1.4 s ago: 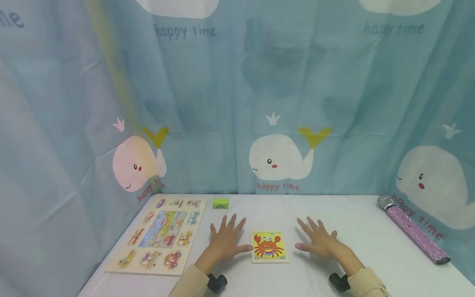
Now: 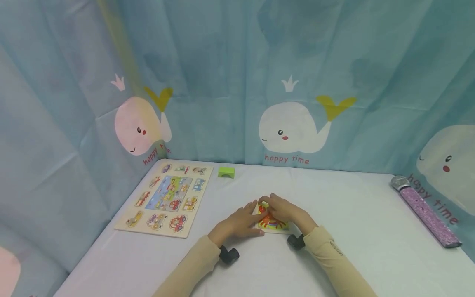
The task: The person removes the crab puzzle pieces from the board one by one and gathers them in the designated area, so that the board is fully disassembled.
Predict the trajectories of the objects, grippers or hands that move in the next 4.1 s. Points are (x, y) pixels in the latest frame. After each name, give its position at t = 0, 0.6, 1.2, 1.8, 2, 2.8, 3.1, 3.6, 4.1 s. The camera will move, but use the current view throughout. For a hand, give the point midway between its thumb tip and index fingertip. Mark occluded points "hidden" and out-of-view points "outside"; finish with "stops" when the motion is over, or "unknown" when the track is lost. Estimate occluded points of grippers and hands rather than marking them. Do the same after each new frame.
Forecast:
crab claw puzzle piece: (263, 207) (262, 207) (262, 207) (263, 206) (263, 206) (301, 202) stops
right hand: (258, 209) (258, 208) (259, 206) (260, 205) (262, 203) (300, 199) (300, 200) (283, 202) (263, 209)

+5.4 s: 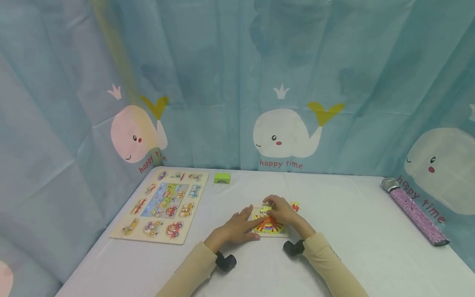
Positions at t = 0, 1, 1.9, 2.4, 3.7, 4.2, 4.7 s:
crab eyes puzzle piece: (267, 209) (269, 208) (308, 204) hidden (310, 206) stops
right hand: (260, 210) (270, 203) (309, 203) (294, 201) (270, 216) (270, 212) (276, 206)

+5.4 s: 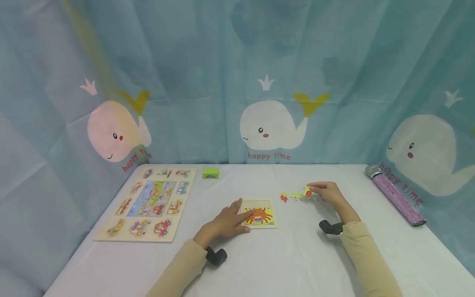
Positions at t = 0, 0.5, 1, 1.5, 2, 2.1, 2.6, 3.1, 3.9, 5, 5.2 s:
crab side puzzle piece: hidden hidden hidden (249, 213) (249, 213) (249, 213) (249, 213) (249, 213) (284, 207) (287, 211) (287, 211)
right hand: (306, 188) (311, 193) (311, 193) (263, 203) (248, 213) (248, 213) (247, 214) (249, 211) (283, 205) (270, 203) (258, 205)

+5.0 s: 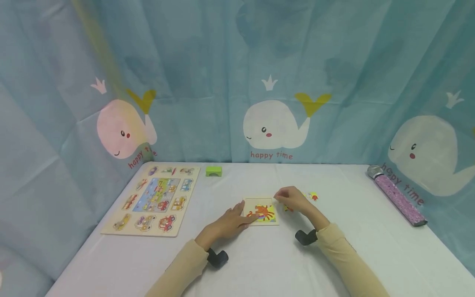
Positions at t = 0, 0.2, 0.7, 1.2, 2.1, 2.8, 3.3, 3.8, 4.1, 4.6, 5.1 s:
orange crab body puzzle piece: (261, 210) (261, 210) (260, 210) (260, 210) (261, 208) (273, 200) (306, 209) stops
right hand: (272, 201) (260, 202) (256, 207) (255, 208) (257, 207) (271, 199) (303, 207) (302, 206) (302, 207) (286, 204) (262, 212)

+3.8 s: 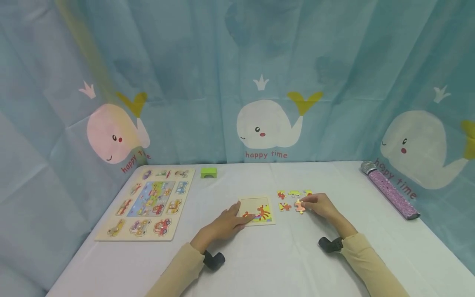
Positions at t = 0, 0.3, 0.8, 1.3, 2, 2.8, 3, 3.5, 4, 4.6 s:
crab side puzzle piece: (265, 210) (265, 210) (265, 210) (264, 210) (263, 210) (264, 210) (266, 207) (287, 200) (314, 202) (312, 205)
right hand: (298, 204) (298, 205) (282, 203) (258, 212) (258, 213) (258, 214) (259, 210) (285, 198) (314, 200) (312, 203)

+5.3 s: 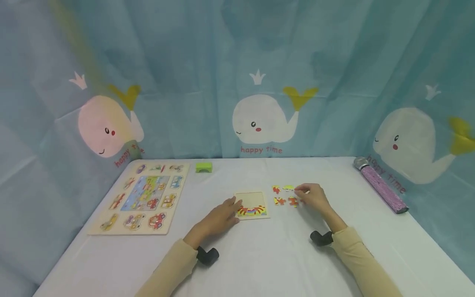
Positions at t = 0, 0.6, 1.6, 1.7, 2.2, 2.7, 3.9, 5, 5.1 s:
crab legs corner puzzle piece: (243, 211) (243, 211) (243, 212) (243, 211) (244, 211) (262, 206) (283, 214) hidden hidden
right hand: (290, 193) (240, 209) (238, 211) (238, 211) (241, 211) (259, 207) (279, 212) (246, 215) (247, 215)

